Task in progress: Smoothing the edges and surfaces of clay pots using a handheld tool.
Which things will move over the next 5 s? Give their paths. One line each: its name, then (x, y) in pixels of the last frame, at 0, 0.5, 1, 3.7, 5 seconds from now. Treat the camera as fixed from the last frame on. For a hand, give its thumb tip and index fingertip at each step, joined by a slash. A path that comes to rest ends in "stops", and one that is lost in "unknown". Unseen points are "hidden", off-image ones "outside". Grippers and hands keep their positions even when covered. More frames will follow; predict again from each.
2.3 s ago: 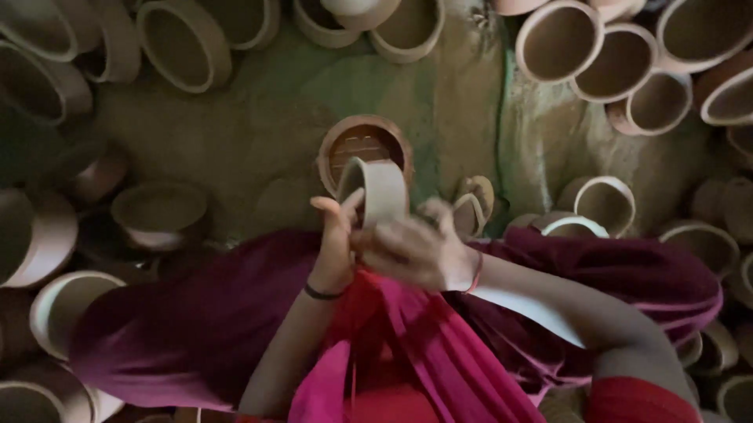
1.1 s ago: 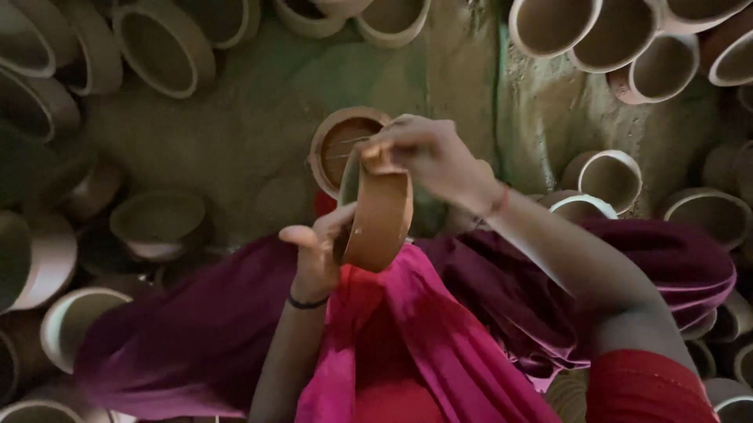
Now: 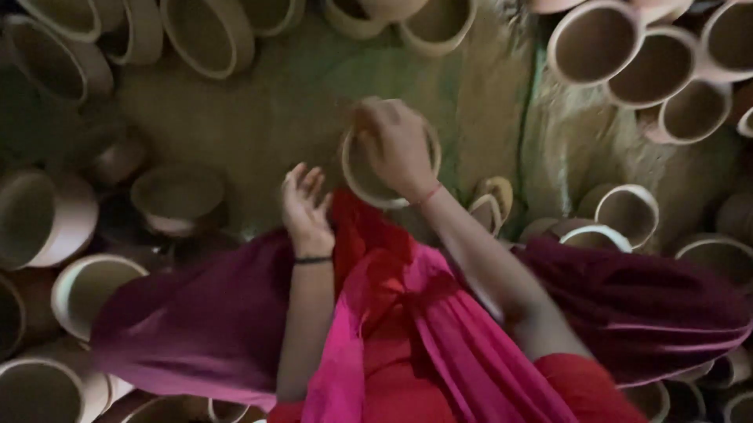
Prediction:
shallow clay pot: (207, 33) (207, 33) (207, 33) (230, 66) (257, 181)
small clay-stained sponge: (366, 119) (363, 147) (366, 220) (645, 120) hidden
left hand: (286, 180)/(298, 166) (295, 177)/(308, 164) (299, 178)/(313, 166) (255, 70)/(245, 73) (198, 197)/(223, 163)
right hand: (381, 128)/(385, 98) (398, 172)/(365, 155) (375, 221)/(370, 201) (697, 110)/(716, 90) (372, 164)/(364, 157)

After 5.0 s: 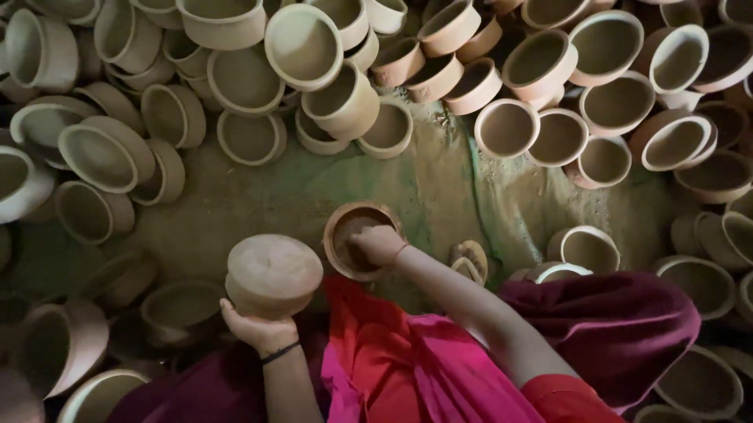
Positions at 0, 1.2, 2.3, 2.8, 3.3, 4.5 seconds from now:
shallow clay pot: (274, 276) (293, 257) (324, 261) (315, 265) (317, 271) (340, 286)
small clay-stained sponge: hidden (365, 224) (318, 302) (351, 281) (352, 225) (328, 293)
left hand: (220, 303)/(239, 271) (223, 303)/(255, 264) (253, 292)/(299, 257) (265, 289)/(285, 263) (277, 275)/(306, 246) (272, 276)/(339, 254)
right hand: (365, 251)/(358, 247) (367, 242)/(354, 211) (330, 308)/(306, 307) (360, 290)/(345, 277) (376, 224)/(345, 202) (345, 291)/(314, 291)

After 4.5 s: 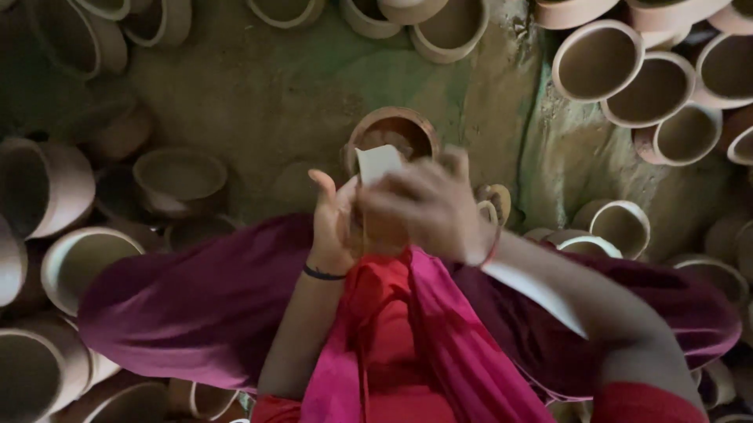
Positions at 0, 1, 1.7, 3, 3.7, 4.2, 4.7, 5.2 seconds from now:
shallow clay pot: (380, 200) (395, 217) (389, 197) (402, 206) (408, 205) (416, 214) (398, 201) (384, 157)
small clay-stained sponge: (374, 207) (411, 173) (391, 245) (426, 183) (430, 170) (446, 157) (422, 243) (494, 157)
left hand: (309, 171)/(387, 163) (341, 188)/(397, 168) (321, 179)/(400, 175) (343, 204)/(414, 197) (364, 211)/(417, 219) (374, 240)/(422, 228) (351, 224)/(409, 207) (375, 118)/(389, 119)
right hand: (392, 209)/(360, 202) (424, 184)/(400, 161) (401, 263)/(386, 246) (425, 200)/(411, 187) (438, 190)/(411, 176) (450, 165)/(428, 145) (426, 250)/(425, 245) (501, 168)/(509, 135)

